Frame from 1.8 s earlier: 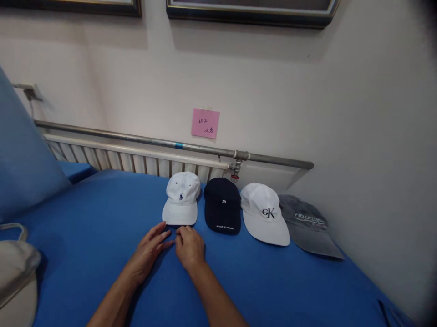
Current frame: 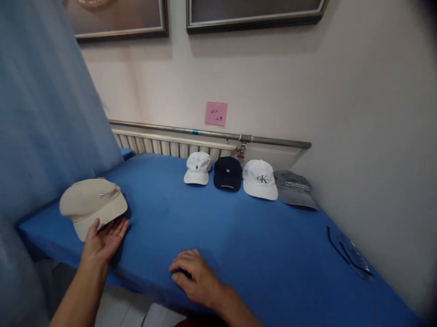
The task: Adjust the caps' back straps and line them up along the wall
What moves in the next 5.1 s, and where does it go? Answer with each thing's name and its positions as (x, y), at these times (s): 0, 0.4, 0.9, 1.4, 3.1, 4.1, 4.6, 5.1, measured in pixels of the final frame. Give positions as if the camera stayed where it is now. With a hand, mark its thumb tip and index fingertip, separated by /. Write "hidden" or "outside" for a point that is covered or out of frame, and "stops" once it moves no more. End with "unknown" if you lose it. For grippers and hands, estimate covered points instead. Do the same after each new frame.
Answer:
beige baseball cap: (94, 205) (115, 197) (121, 199) (139, 196) (209, 271) (212, 280) (213, 282) (206, 300)
left hand: (103, 219)/(110, 215) (117, 222)/(116, 212) (119, 224)/(121, 214) (138, 228)/(136, 225) (180, 225)/(180, 216) (203, 270)/(212, 265) (201, 271)/(206, 267) (201, 271)/(199, 264)
right hand: (173, 275)/(167, 274) (191, 288)/(181, 285) outside/(168, 325) outside/(175, 308) (295, 293)/(279, 276) outside outside outside/(307, 314)

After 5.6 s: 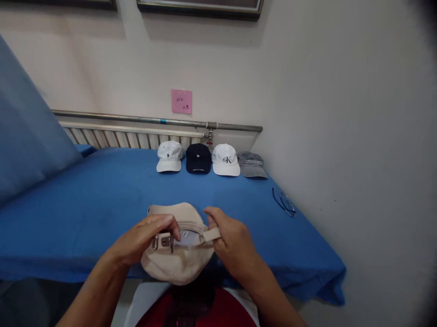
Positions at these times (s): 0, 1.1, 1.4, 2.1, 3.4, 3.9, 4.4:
left hand: (174, 216)/(177, 237) (172, 244)/(173, 234) (168, 238)/(170, 228) (165, 235)/(167, 229) (173, 228)/(170, 223) (176, 233)/(170, 226) (177, 233)/(171, 226)
right hand: (212, 221)/(201, 214) (194, 222)/(191, 225) (188, 231)/(190, 236) (181, 236)/(183, 239) (188, 235)/(187, 226) (184, 236)/(185, 230) (175, 243)/(173, 229)

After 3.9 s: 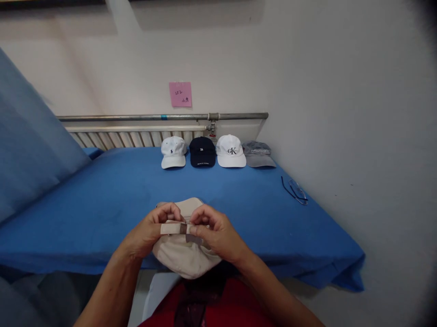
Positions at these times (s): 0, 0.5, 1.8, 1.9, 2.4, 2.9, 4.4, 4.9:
left hand: (183, 227)/(177, 221) (184, 227)/(178, 220) (175, 221)/(170, 229) (175, 221)/(170, 229) (181, 222)/(173, 229) (185, 225)/(178, 232) (185, 230)/(175, 235) (184, 235)/(173, 240)
right hand: (192, 230)/(192, 224) (183, 236)/(180, 223) (193, 231)/(184, 225) (193, 231)/(184, 225) (194, 232)/(192, 224) (202, 222)/(196, 221) (189, 233)/(197, 238) (189, 235)/(200, 243)

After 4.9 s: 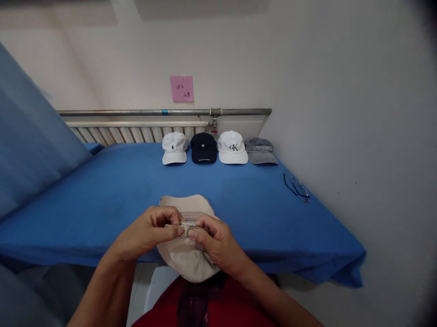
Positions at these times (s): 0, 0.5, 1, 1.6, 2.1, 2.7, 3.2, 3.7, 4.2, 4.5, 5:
beige baseball cap: (190, 243) (189, 242) (188, 243) (186, 240) (180, 240) (185, 236) stops
left hand: (185, 230)/(174, 235) (187, 228)/(182, 232) (184, 217)/(184, 228) (176, 243)/(182, 232) (178, 243)/(188, 233) (183, 216)/(193, 219) (182, 226)/(191, 213) (174, 239)/(189, 211) (179, 238)/(191, 214) (181, 235)/(192, 213) (187, 234)/(192, 212)
right hand: (190, 231)/(201, 238) (195, 225)/(202, 234) (192, 234)/(191, 232) (191, 234)/(181, 225) (190, 236)/(182, 238) (198, 234)/(198, 236) (194, 245)/(190, 248) (186, 250)/(185, 251) (193, 236)/(192, 240) (194, 232)/(199, 236) (201, 236)/(200, 238)

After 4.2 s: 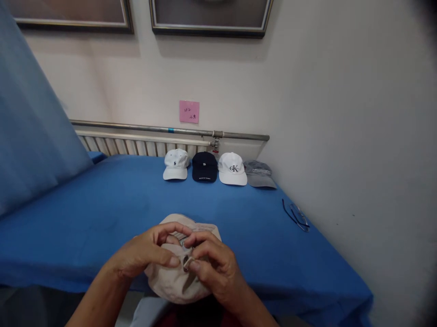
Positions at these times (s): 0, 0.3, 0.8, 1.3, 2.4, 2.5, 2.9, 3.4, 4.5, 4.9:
left hand: (177, 263)/(190, 236) (178, 260)/(191, 235) (184, 259)/(191, 234) (188, 254)/(192, 232) (188, 250)/(192, 231) (189, 249)/(193, 231) (192, 246)/(192, 235) (190, 249)/(188, 236) (187, 255)/(188, 247) (193, 256)/(189, 249)
right hand: (192, 263)/(191, 268) (193, 258)/(197, 263) (199, 263)/(198, 266) (194, 256)/(197, 265) (194, 254)/(196, 257) (195, 253)/(197, 256) (195, 252)/(196, 255) (195, 252)/(197, 255) (196, 262)/(196, 259) (197, 264)/(196, 262)

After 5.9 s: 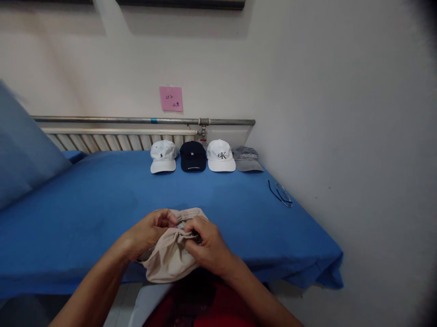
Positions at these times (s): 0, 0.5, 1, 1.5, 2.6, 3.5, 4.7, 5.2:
beige baseball cap: (171, 249) (171, 248) (172, 247) (177, 244) (175, 261) (176, 267) (181, 264) (177, 272)
left hand: (182, 233)/(175, 223) (181, 237)/(178, 225) (175, 225)/(176, 222) (178, 240)/(185, 230) (185, 259)/(189, 250) (182, 257)/(187, 242) (187, 256)/(182, 259) (138, 250)/(140, 261)
right hand: (189, 239)/(188, 238) (183, 243)/(183, 239) (190, 239)/(190, 241) (197, 235)/(195, 237) (193, 250)/(186, 240) (202, 253)/(192, 259) (200, 245)/(192, 244) (208, 243)/(204, 230)

